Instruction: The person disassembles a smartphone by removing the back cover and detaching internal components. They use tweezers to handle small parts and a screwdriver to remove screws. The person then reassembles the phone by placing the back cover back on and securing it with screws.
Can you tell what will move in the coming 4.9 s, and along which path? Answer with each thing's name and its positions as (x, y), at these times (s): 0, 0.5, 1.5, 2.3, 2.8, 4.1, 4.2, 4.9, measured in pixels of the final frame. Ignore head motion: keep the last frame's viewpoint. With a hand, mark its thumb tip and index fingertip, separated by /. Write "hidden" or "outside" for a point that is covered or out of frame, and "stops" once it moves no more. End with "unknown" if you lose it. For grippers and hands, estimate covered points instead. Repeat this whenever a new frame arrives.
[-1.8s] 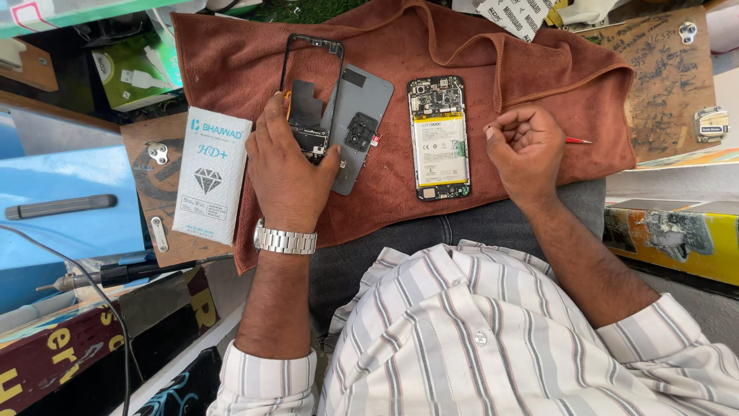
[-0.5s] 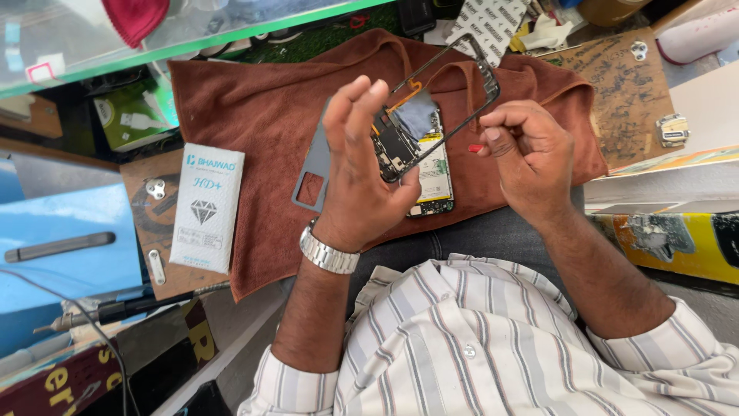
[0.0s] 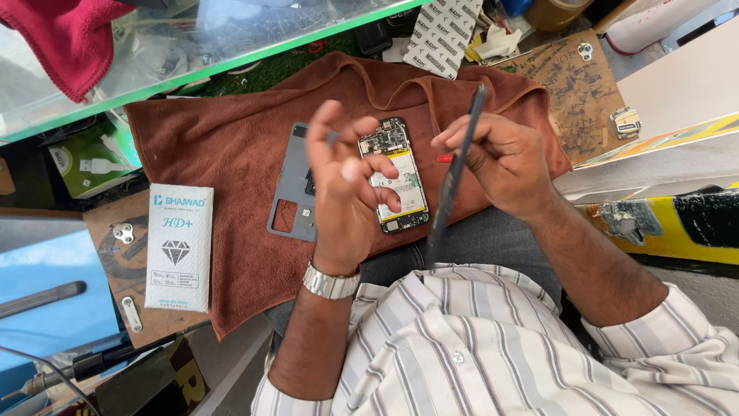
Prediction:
black phone midframe: (455, 173) (405, 174) (413, 167) (422, 165) (425, 167) (440, 200) (449, 161) (440, 167)
left hand: (369, 172)/(348, 112) (388, 153)/(411, 127) (422, 194)/(397, 109) (449, 208)/(408, 112) (449, 206)/(411, 115) (406, 167)/(451, 179) (386, 154)/(431, 165) (389, 150)/(405, 157)
right hand: (456, 147)/(448, 143) (423, 147)/(416, 145) (443, 150)/(437, 140) (439, 155)/(457, 129) (431, 158)/(450, 139) (476, 181)/(471, 185) (490, 159)/(482, 170) (477, 150)/(466, 178)

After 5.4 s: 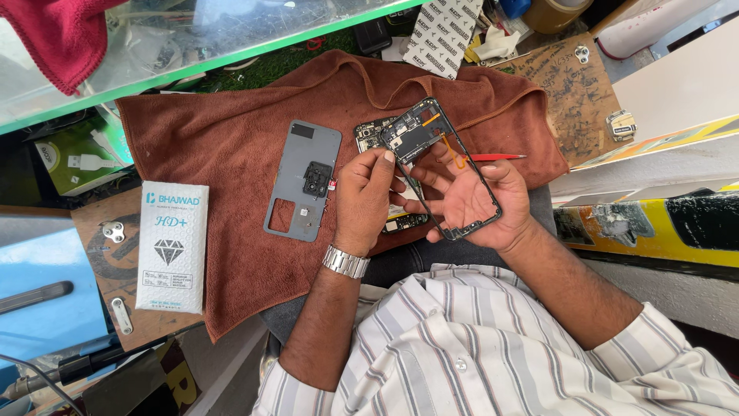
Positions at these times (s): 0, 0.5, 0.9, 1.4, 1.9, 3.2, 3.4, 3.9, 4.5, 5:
black phone midframe: (441, 169) (443, 157) (430, 151) (413, 145) (403, 156) (406, 158) (407, 158) (405, 157) stops
left hand: (389, 155)/(404, 161) (384, 178)/(377, 173) (387, 202)/(365, 190) (413, 211)/(398, 208) (372, 159)/(345, 129) (375, 154)/(356, 128) stops
right hand: (489, 167)/(426, 144) (480, 168)/(447, 121) (434, 177)/(442, 127) (407, 189)/(413, 151) (401, 197)/(392, 159) (394, 199)/(389, 161) (393, 199)/(389, 161) (395, 200)/(390, 161) (396, 201)/(390, 158) (396, 199)/(394, 154)

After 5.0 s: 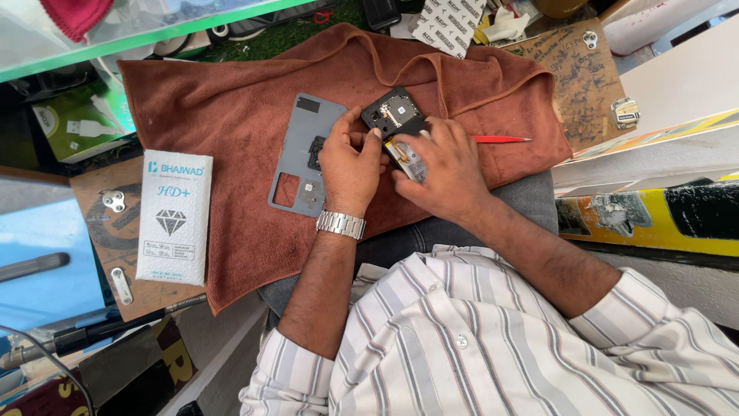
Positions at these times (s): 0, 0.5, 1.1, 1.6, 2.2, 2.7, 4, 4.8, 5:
black phone midframe: (408, 139) (408, 140) (412, 144) (422, 149) (432, 162) (425, 158) (416, 151) (424, 150) (430, 141)
smartphone body with exposed battery: (408, 143) (410, 145) (412, 147) (422, 152) (431, 166) (424, 160) (416, 154) (423, 152) (430, 147)
left hand: (377, 130)/(361, 108) (381, 132)/(364, 109) (379, 136)/(365, 109) (378, 134)/(372, 114) (404, 162)/(408, 132) (407, 163)/(409, 132) (410, 161)/(403, 140) (412, 150)/(419, 138) (415, 140)/(412, 117)
right hand: (401, 181)/(402, 134) (407, 181)/(423, 105) (416, 203)/(411, 143) (444, 206)/(424, 151) (476, 203)/(433, 158) (440, 182)/(431, 156) (436, 163)/(439, 149) (437, 157)/(431, 137) (447, 147)/(448, 132)

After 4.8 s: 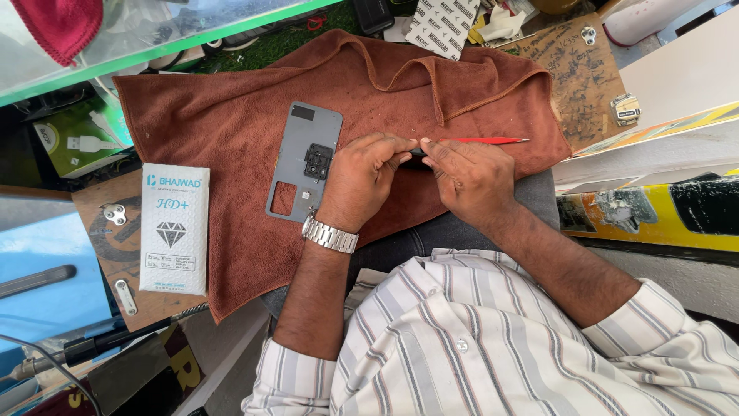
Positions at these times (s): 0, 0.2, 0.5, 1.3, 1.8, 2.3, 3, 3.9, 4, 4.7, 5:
black phone midframe: (417, 154) (422, 144) (427, 140) (435, 141) (441, 137) (438, 139) (434, 148) (424, 138) (429, 140) (437, 129) (432, 132)
smartphone body with exposed battery: (417, 156) (422, 150) (427, 146) (435, 147) (441, 143) (438, 141) (434, 149) (424, 143) (429, 145) (437, 130) (432, 134)
left hand: (405, 154)/(412, 142) (406, 145)/(403, 122) (415, 147)/(414, 126) (422, 147)/(425, 113) (423, 147)/(420, 112) (412, 151)/(414, 135) (424, 154)/(423, 138) (387, 135)/(385, 114) (393, 139)/(393, 121) (419, 142)/(414, 115) (417, 141)/(411, 120)
right hand: (431, 160)/(424, 141) (440, 150)/(440, 135) (441, 153)/(442, 127) (456, 159)/(465, 137) (477, 147)/(488, 128) (456, 158)/(463, 126) (440, 157)/(445, 141) (457, 146)/(461, 139) (456, 149)/(459, 135) (460, 137)/(454, 120) (439, 138)/(442, 120)

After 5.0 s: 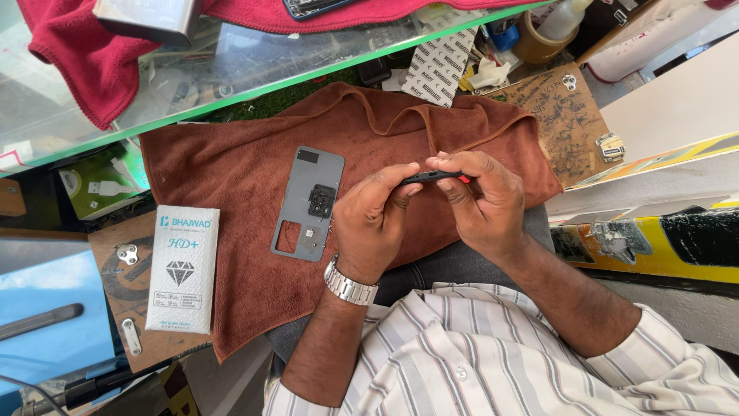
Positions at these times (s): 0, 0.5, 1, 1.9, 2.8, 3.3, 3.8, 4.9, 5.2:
black phone midframe: (433, 178) (450, 180) (445, 196) (406, 209) stops
smartphone body with exposed battery: (433, 179) (450, 183) (445, 198) (409, 209) stops
left hand: (420, 183)/(414, 165) (422, 191)/(422, 175) (437, 204)/(437, 183) (312, 203)/(304, 198) (324, 196)/(311, 186) (328, 217)/(319, 215) (332, 248)/(316, 238) (339, 230)/(332, 228) (342, 226)/(337, 224)
right hand: (440, 180)/(442, 163) (480, 185)/(487, 163) (456, 205)/(462, 190) (458, 210)/(458, 203) (477, 142)/(482, 128) (436, 29)/(438, 21) (398, 87)/(411, 81) (494, 178)/(501, 153) (505, 173)/(505, 160)

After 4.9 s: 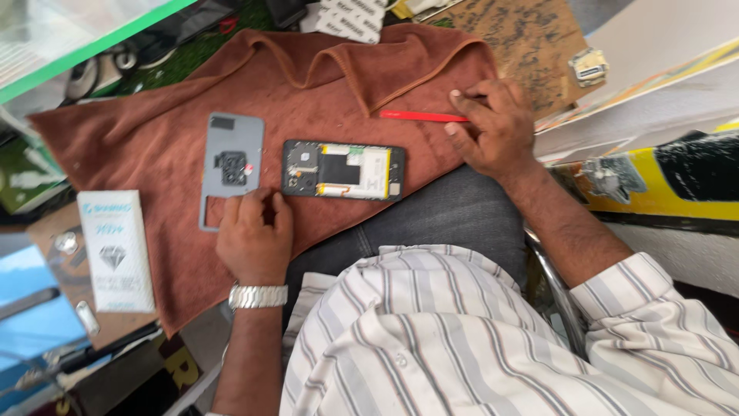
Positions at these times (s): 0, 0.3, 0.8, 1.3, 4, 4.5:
white screen protector packet: (115, 251) (115, 251) (115, 251) (90, 247) (90, 229) (90, 229)
left hand: (276, 194)/(268, 192) (279, 189)/(273, 188) (275, 193)/(270, 196) (150, 216)/(50, 208) (254, 161)/(212, 148) (255, 161)/(214, 149)
right hand: (446, 125)/(456, 95) (461, 118)/(463, 103) (465, 123)/(464, 113) (464, 115)/(469, 114) outside (420, 17)/(423, 11)

